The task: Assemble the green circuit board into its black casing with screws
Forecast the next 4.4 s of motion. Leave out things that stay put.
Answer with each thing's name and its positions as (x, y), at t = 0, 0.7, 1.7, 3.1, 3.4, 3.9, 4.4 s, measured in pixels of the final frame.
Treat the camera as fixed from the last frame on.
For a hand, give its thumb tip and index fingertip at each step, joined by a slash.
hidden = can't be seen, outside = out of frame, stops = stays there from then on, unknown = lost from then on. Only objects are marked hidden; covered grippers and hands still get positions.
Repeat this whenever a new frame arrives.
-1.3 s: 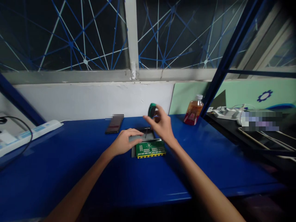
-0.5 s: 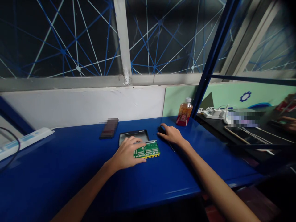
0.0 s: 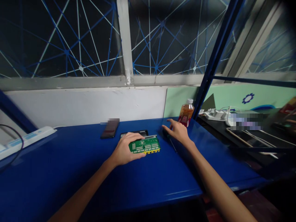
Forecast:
green circuit board on black labeled base plate: (144, 146) (134, 137) (135, 141) (135, 143) stops
left hand: (145, 155)/(145, 139) (130, 128)/(138, 135) (131, 135)/(129, 118) (128, 155)/(130, 140) (130, 156)/(133, 136) (142, 153)/(140, 139) (143, 151)/(140, 140)
right hand: (164, 125)/(167, 121) (146, 140)/(148, 123) (144, 147)/(144, 131) (146, 148)/(148, 134) (149, 136)/(151, 132) (156, 126)/(154, 133) (156, 127)/(154, 136)

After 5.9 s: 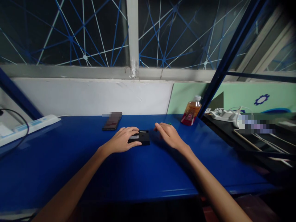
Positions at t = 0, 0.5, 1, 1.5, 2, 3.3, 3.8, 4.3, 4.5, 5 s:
black casing shell: (142, 131) (142, 131) (142, 131) hidden hidden (139, 146) stops
left hand: (141, 143)/(142, 134) (139, 145)/(142, 133) (139, 145)/(141, 134) (129, 149)/(133, 133) (119, 148)/(125, 130) (124, 148)/(130, 134) (123, 147)/(130, 134) (122, 148)/(128, 135) stops
right hand: (156, 125)/(155, 133) (157, 125)/(156, 134) (144, 151)/(147, 132) (142, 148)/(145, 133) (143, 148)/(146, 133) (149, 146)/(151, 133) stops

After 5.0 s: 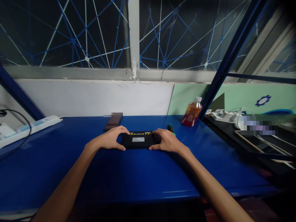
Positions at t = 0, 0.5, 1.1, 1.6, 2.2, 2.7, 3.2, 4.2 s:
right hand: (149, 149)/(152, 136) (150, 149)/(152, 136) (150, 149)/(151, 135) (149, 149)/(151, 134) (149, 147)/(151, 133) (150, 145)/(151, 132) (150, 145)/(151, 132) (151, 141)/(150, 133)

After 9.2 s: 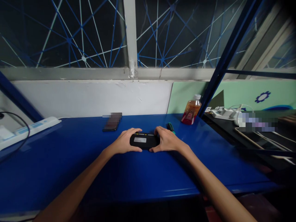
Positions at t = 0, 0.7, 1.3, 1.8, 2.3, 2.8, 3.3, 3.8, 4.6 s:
green circuit board on black labeled base plate: (141, 140) (141, 139) (141, 139) (140, 139) (142, 138) (142, 134) (144, 133) (144, 135) (142, 133)
black casing shell: (144, 148) (143, 147) (142, 146) (140, 146) (141, 145) (142, 142) (143, 141) (144, 142) (142, 140)
left hand: (141, 151)/(143, 131) (142, 150)/(144, 135) (138, 149)/(139, 132) (132, 148)/(136, 130) (129, 148)/(132, 132) (131, 139)/(133, 125) (131, 133)/(133, 125) (133, 147)/(136, 127) (134, 147)/(136, 132)
right hand: (151, 151)/(156, 136) (151, 150)/(155, 136) (151, 149)/(152, 133) (148, 150)/(151, 133) (150, 148)/(152, 132) (150, 143)/(153, 129) (153, 140)/(153, 126) (154, 142)/(153, 127) (152, 138)/(155, 130)

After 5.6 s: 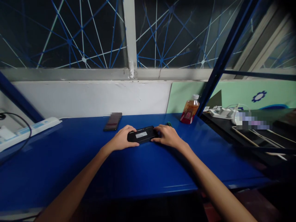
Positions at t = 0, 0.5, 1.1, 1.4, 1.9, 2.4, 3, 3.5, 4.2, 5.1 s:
left hand: (138, 145)/(137, 133) (137, 146)/(137, 134) (136, 147)/(138, 135) (136, 147)/(139, 135) (136, 148)/(140, 134) (137, 146)/(141, 134) (137, 144)/(141, 134) (137, 143)/(140, 133) (129, 146)/(137, 130) (135, 148)/(136, 135)
right hand: (152, 140)/(154, 131) (151, 143)/(152, 130) (149, 146)/(154, 133) (150, 146)/(155, 134) (150, 148)/(154, 133) (150, 146)/(154, 132) (150, 144)/(153, 132) (149, 146)/(152, 131) (147, 146)/(151, 132) (148, 150)/(154, 134)

